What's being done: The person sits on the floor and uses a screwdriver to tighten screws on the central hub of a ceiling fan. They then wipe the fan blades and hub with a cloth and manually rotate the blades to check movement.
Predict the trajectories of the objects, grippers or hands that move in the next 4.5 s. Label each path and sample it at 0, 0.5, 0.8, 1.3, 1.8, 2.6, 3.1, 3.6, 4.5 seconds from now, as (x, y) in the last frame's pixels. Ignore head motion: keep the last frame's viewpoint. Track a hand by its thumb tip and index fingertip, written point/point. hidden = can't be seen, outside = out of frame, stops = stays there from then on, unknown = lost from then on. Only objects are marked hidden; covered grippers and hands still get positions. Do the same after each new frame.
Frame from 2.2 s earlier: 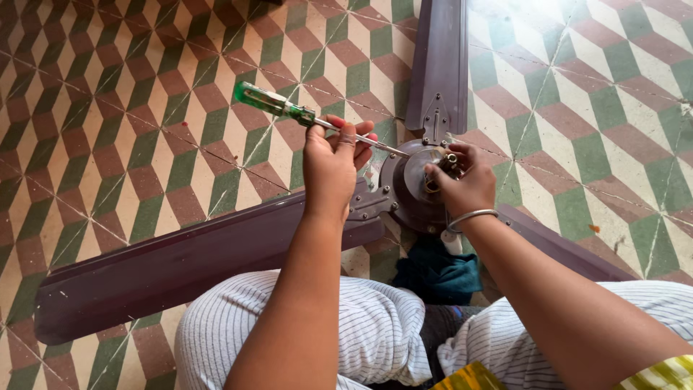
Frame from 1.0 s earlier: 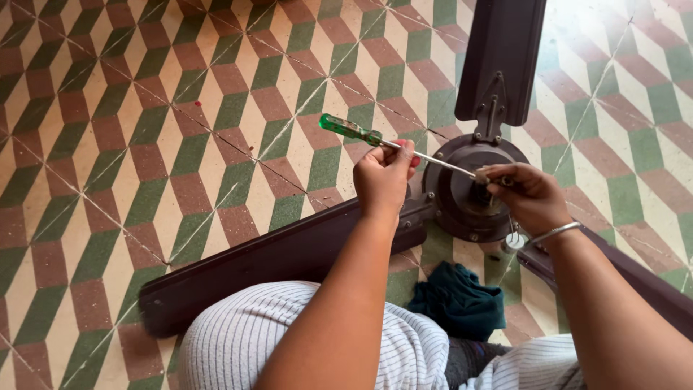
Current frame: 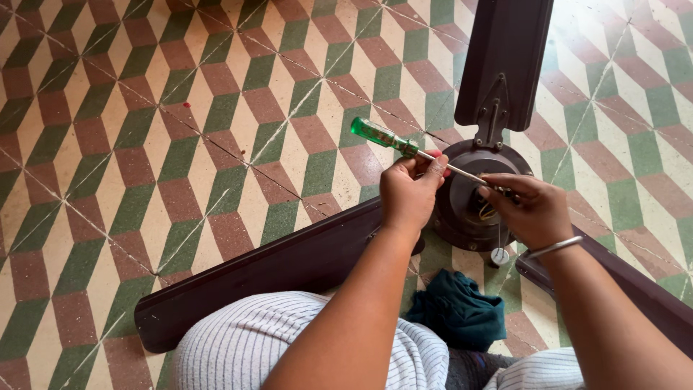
green-handled screwdriver: (422, 155) (414, 152) (415, 154) (422, 162) (415, 162) (419, 160) (416, 165) (408, 179) (417, 176)
left hand: (445, 158)/(444, 156) (383, 119)/(379, 145) (388, 128)/(380, 130) (403, 149)/(389, 148) (395, 152)/(389, 149) (401, 165)/(402, 148) (407, 159)/(392, 158) (393, 172)/(378, 179) (404, 172)/(397, 165)
right hand: (484, 195)/(484, 179) (478, 191)/(481, 180) (486, 205)/(504, 159) (484, 202)/(485, 178) (486, 205)/(484, 179) (489, 203)/(485, 181) (490, 204)/(482, 181) (487, 208)/(477, 190) (483, 207)/(476, 187)

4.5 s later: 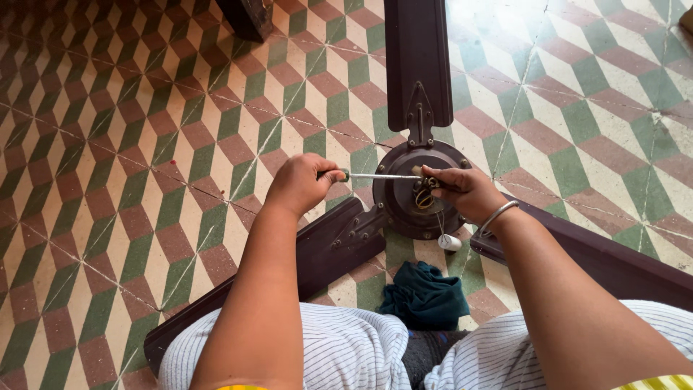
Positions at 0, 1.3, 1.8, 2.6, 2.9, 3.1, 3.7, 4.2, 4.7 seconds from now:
green-handled screwdriver: (357, 175) (351, 173) (349, 178) (348, 178) (357, 198) (358, 193) (350, 184) (352, 179) (352, 164)
left hand: (344, 174)/(339, 170) (338, 172)/(331, 176) (334, 179)/(328, 176) (335, 187)/(331, 171) (356, 203)/(347, 190) (356, 192)/(347, 186) (340, 196)/(331, 182) (339, 189)/(328, 177) (336, 174)/(331, 159)

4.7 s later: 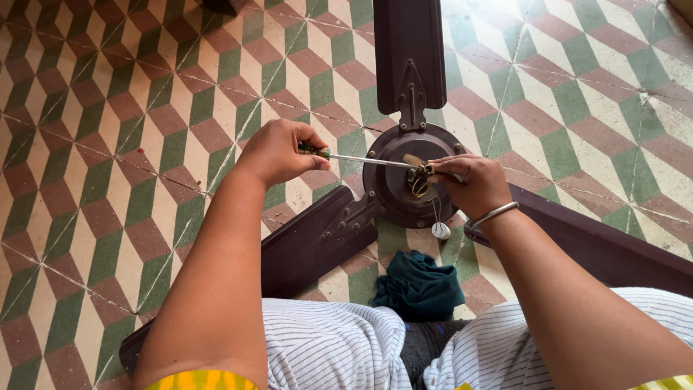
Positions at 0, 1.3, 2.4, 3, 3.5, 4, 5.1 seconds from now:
green-handled screwdriver: (344, 157) (348, 163) (315, 178) (332, 212) (340, 159) (345, 163) (344, 153)
left hand: (327, 168)/(321, 152) (338, 185)/(338, 165) (320, 151)/(290, 155) (320, 202)/(327, 192) (321, 154)/(312, 153) (325, 160)/(315, 156) (317, 145)/(312, 144)

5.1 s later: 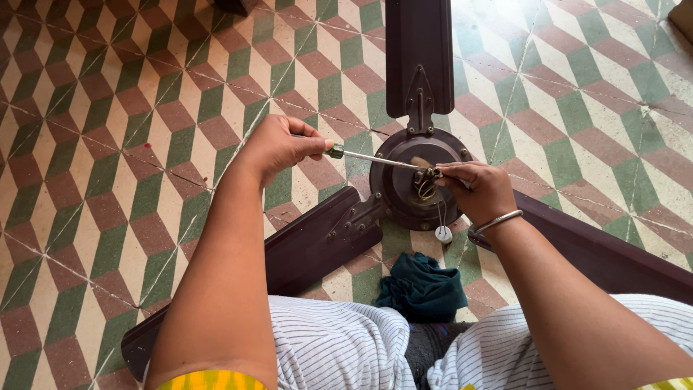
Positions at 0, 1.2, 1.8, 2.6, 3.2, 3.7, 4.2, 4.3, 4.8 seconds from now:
left hand: (328, 146)/(321, 145) (345, 167)/(337, 158) (349, 160)/(335, 170) (343, 179)/(336, 159) (340, 172)/(336, 159) (339, 172)/(334, 157) (349, 174)/(342, 152) (353, 174)/(344, 151) (354, 172)/(350, 155)

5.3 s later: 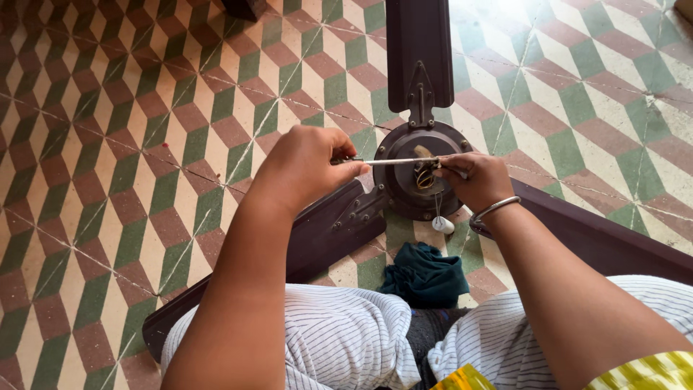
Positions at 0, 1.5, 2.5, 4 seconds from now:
green-handled screwdriver: (370, 163) (412, 130) (338, 162) (349, 165)
left hand: (365, 170)/(349, 156) (406, 148)/(391, 132) (338, 168)/(334, 163) (424, 154)/(425, 152)

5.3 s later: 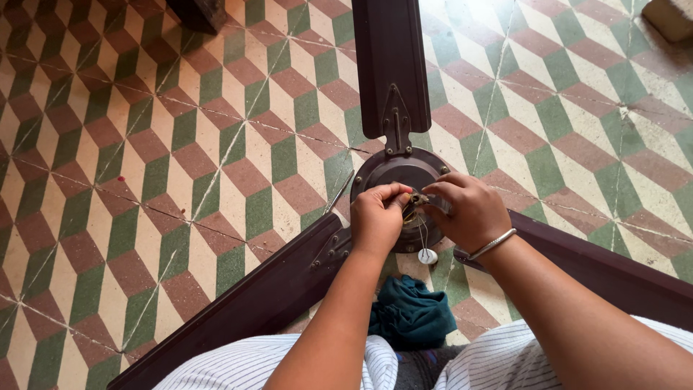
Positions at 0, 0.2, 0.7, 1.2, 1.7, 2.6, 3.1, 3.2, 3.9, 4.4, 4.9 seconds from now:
left hand: (408, 196)/(408, 192) (408, 194)/(407, 189) (406, 194)/(406, 188) (404, 191)/(406, 187) (407, 193)/(408, 189) (408, 193)/(408, 188) (410, 194)/(408, 188) (409, 192)/(409, 188) (410, 192)/(410, 187) (409, 194)/(409, 186) (411, 200)/(415, 179)

